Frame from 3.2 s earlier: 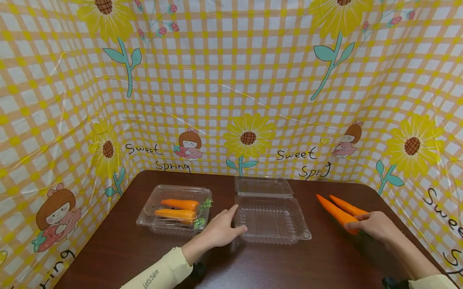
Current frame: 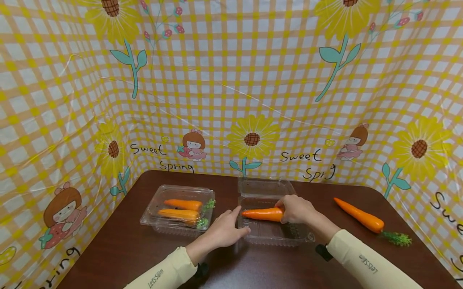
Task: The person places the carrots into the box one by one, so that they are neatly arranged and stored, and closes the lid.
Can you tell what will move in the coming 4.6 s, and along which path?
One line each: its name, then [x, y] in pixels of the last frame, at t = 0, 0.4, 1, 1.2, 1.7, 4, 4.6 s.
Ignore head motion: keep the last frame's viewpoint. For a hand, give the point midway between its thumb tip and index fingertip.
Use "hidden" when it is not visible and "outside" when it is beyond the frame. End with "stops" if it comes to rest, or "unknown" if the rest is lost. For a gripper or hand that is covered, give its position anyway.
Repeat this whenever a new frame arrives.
right hand: [290, 213] [290, 213] [304, 204] [315, 200] [340, 193] unknown

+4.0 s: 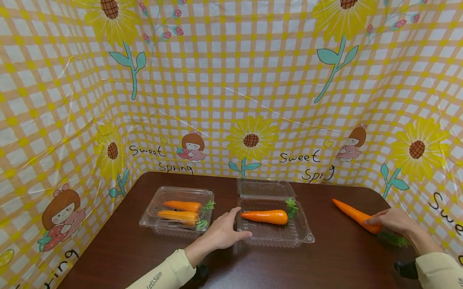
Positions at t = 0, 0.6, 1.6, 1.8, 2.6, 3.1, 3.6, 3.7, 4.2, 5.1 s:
orange carrot with green top: hidden [355, 214] [325, 198] [316, 197] [287, 206] [272, 216] [268, 226] [268, 229] stops
left hand: [258, 218] [258, 218] [258, 217] [259, 218] [258, 217] [258, 218] [258, 218] [258, 218] [259, 216] [254, 192]

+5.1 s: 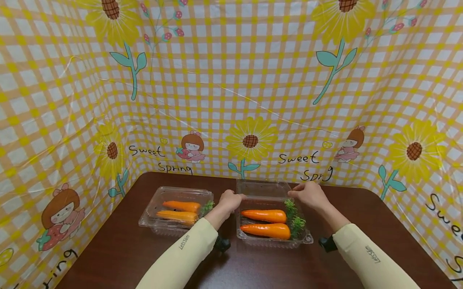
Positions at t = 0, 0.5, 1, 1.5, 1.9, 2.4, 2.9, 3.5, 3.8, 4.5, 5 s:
left hand: [253, 193] [254, 194] [252, 190] [251, 180] [251, 176] [251, 182] [250, 198] [248, 216] [248, 222] [251, 233] [254, 239]
right hand: [301, 192] [302, 197] [303, 195] [304, 191] [307, 186] [310, 188] [312, 199] [313, 212] [313, 216] [315, 218] [324, 235]

